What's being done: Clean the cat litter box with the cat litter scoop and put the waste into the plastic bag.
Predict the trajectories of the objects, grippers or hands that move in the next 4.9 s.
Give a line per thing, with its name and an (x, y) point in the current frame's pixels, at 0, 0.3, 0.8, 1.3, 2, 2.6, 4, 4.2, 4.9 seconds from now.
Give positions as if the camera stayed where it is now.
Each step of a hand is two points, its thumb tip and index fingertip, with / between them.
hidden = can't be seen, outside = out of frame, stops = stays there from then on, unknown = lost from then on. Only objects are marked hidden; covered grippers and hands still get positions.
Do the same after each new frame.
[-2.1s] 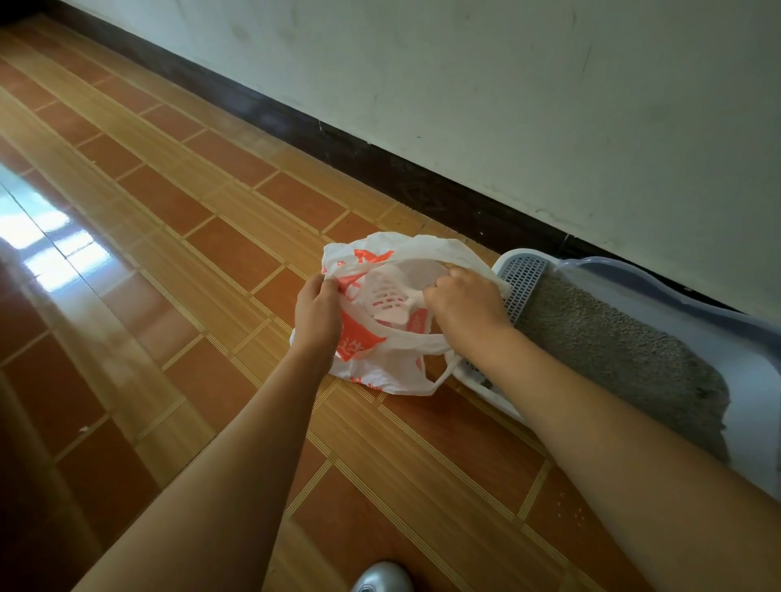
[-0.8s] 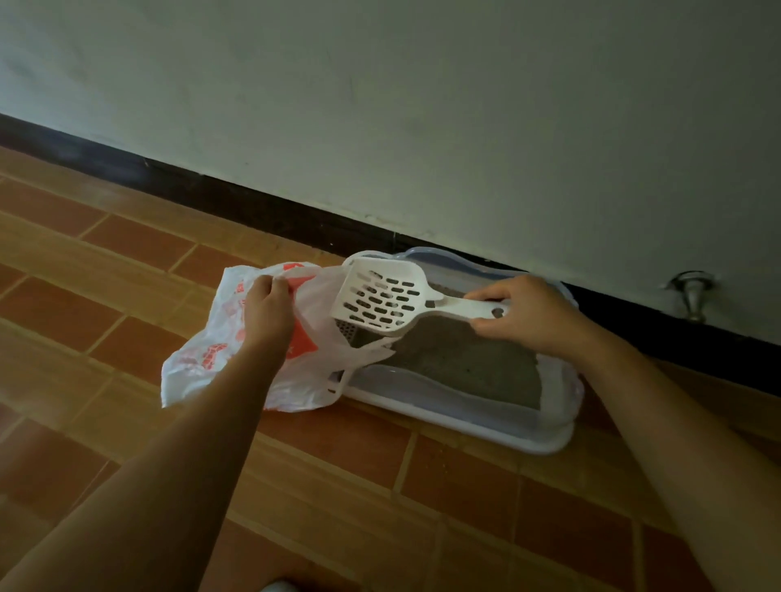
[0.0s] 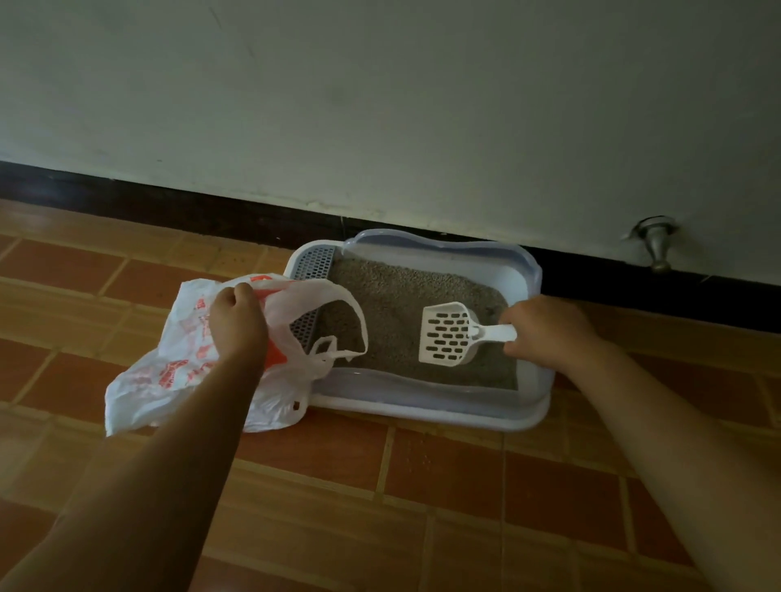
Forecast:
white plastic bag with red print: (220, 354) (232, 343) (228, 341) (222, 343) (228, 342) (232, 341) (230, 349) (229, 351) (220, 353)
white slotted litter scoop: (461, 333) (477, 345) (467, 366) (428, 368) (390, 365) (393, 352) (423, 297) (426, 296) (410, 297)
left hand: (240, 287)/(255, 286) (266, 277)/(279, 278) (254, 276)/(272, 278) (232, 279)/(247, 281) (208, 282)/(230, 284) (205, 280)/(228, 284) (227, 284)/(237, 292) (231, 287)/(239, 294) (191, 296)/(216, 297)
right hand: (508, 339)/(504, 334) (521, 337)/(514, 331) (509, 368)/(505, 359) (465, 379)/(455, 368) (421, 378)/(410, 366) (425, 366)/(418, 354) (457, 339)/(452, 316) (459, 337)/(456, 316) (446, 338)/(442, 319)

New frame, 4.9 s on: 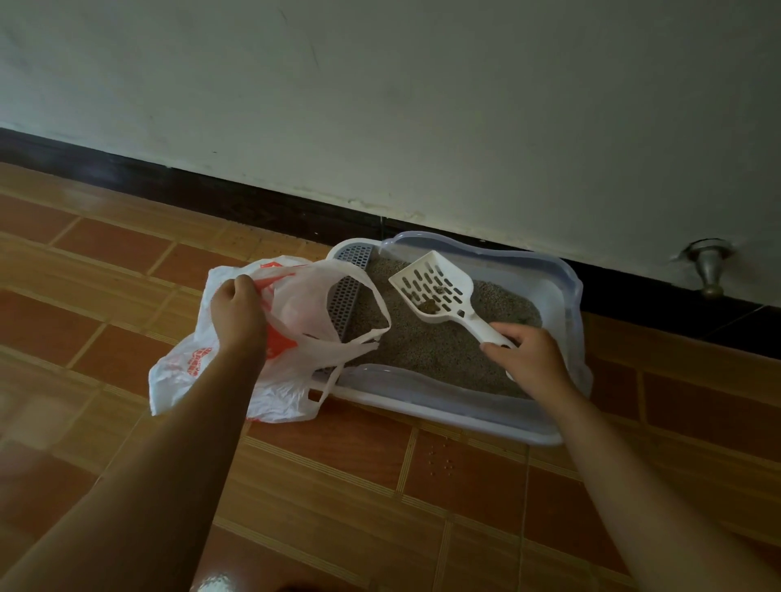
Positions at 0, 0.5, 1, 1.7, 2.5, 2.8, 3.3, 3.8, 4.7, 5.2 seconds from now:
white plastic bag with red print: (262, 338) (252, 343) (243, 347) (232, 345) (220, 346) (205, 348) (193, 350) (202, 347) (249, 337) (273, 335)
white slotted litter scoop: (448, 300) (420, 288) (326, 258) (301, 318) (251, 303) (227, 309) (215, 320) (219, 317) (390, 297) (518, 255)
left hand: (242, 281)/(263, 284) (205, 288)/(229, 292) (205, 285)/(226, 285) (187, 288)/(211, 291) (156, 302)/(183, 305) (140, 304)/(162, 307) (122, 312)/(141, 318) (122, 314)/(144, 319) (229, 270)/(243, 273) (288, 260)/(297, 261)
right hand: (482, 345)/(478, 325) (461, 331)/(456, 313) (404, 294)/(389, 265) (365, 337)/(353, 319) (312, 311)/(305, 295) (276, 316)/(279, 301) (253, 323)/(247, 303) (264, 313)/(261, 298) (464, 324)/(448, 292) (562, 309)/(560, 278)

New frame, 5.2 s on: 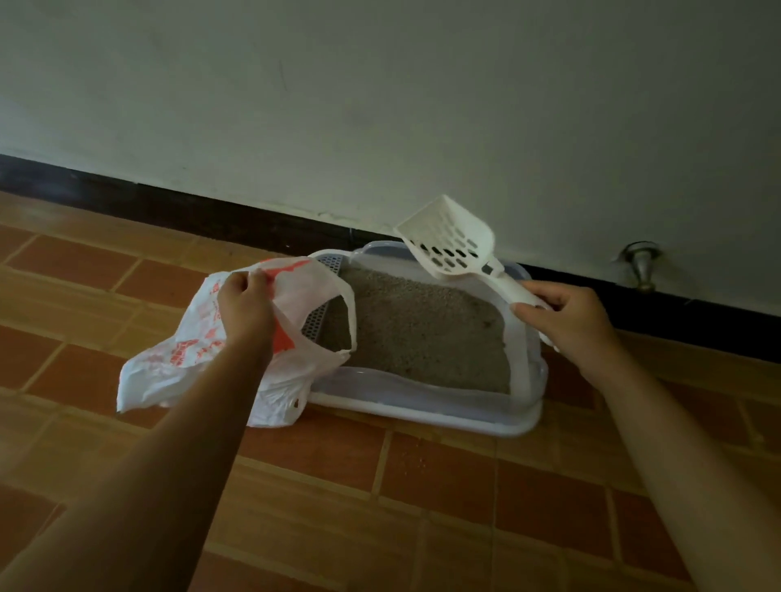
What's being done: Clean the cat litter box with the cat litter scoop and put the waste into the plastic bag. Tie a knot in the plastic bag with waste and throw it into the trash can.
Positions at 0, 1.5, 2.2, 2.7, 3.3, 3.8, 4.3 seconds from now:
white plastic bag with red print: (244, 342) (275, 338) (275, 338) (275, 334) (197, 343) (133, 358) (123, 346)
white slotted litter scoop: (469, 255) (559, 398) (559, 401) (543, 413) (543, 413) (543, 413) hidden
left hand: (258, 268)/(266, 270) (328, 272)/(335, 273) (325, 271)/(332, 273) (311, 259)/(316, 266) (133, 267)/(158, 272) (43, 308)/(61, 309) (15, 300)/(35, 300)
right hand: (512, 304)/(510, 277) (550, 441)/(559, 445) (544, 436)/(552, 443) (560, 319)/(579, 296) (294, 319)/(299, 295) (183, 411)/(185, 367) (184, 325)/(190, 351)

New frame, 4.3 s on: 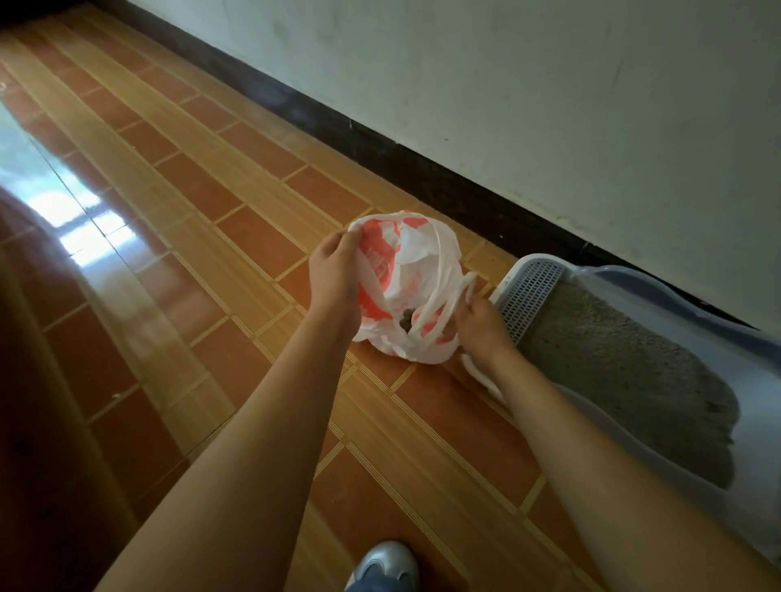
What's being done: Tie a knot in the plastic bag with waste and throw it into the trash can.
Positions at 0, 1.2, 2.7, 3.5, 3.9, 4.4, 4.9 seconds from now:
white plastic bag with red print: (403, 287) (415, 273) (400, 284) (403, 279) (392, 284) (372, 287) (395, 295)
left hand: (360, 226)/(373, 230) (393, 270)/(395, 260) (429, 283)/(422, 244) (429, 257)/(425, 241) (418, 307)/(410, 287) (377, 283)/(374, 294) (413, 287)/(405, 287)
right hand: (446, 287)/(434, 309) (467, 236)/(461, 210) (421, 215)/(418, 215) (388, 221)/(412, 178) (426, 190)/(431, 189) (443, 188)/(486, 70) (441, 259)/(415, 232)

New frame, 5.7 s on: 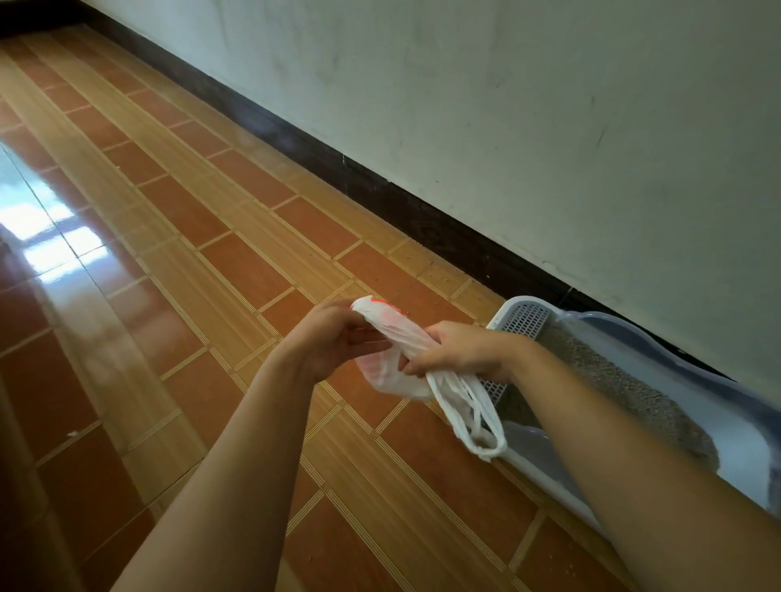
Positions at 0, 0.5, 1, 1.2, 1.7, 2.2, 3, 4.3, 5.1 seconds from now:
white plastic bag with red print: (403, 354) (390, 308) (413, 356) (423, 377) (450, 430) (401, 354) (382, 350) (396, 341) (397, 360)
left hand: (371, 321)/(388, 313) (376, 280)/(382, 275) unknown
right hand: (404, 375)/(405, 369) (380, 381)/(358, 373) unknown

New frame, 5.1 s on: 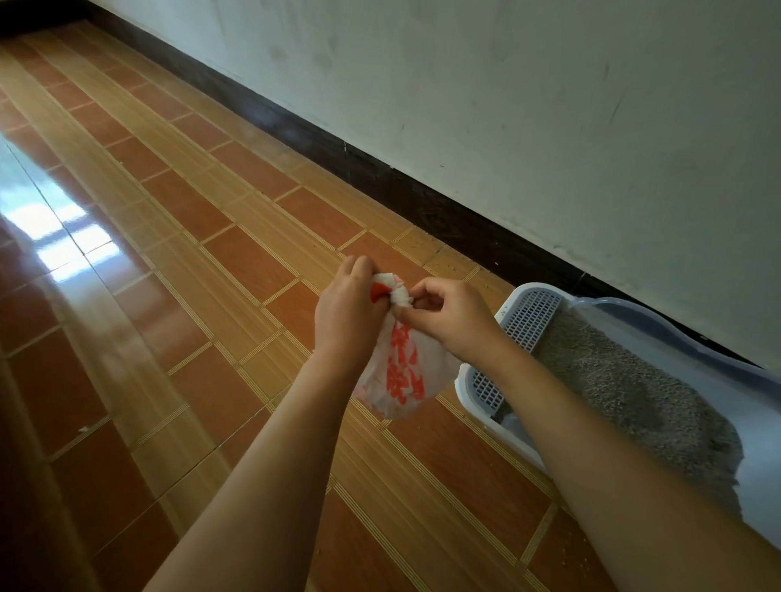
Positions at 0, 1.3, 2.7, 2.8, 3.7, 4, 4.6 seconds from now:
white plastic bag with red print: (400, 352) (424, 340) (414, 376) (417, 370) (323, 70) hidden hidden
left hand: (383, 285)/(375, 272) (422, 293)/(412, 292) (410, 357)/(410, 333) (401, 348)/(403, 328) outside/(276, 26) unknown
right hand: (388, 304)/(401, 306) (417, 285)/(416, 282) (442, 260)/(441, 255) (446, 259)/(445, 252) (447, 58)/(404, 95) unknown

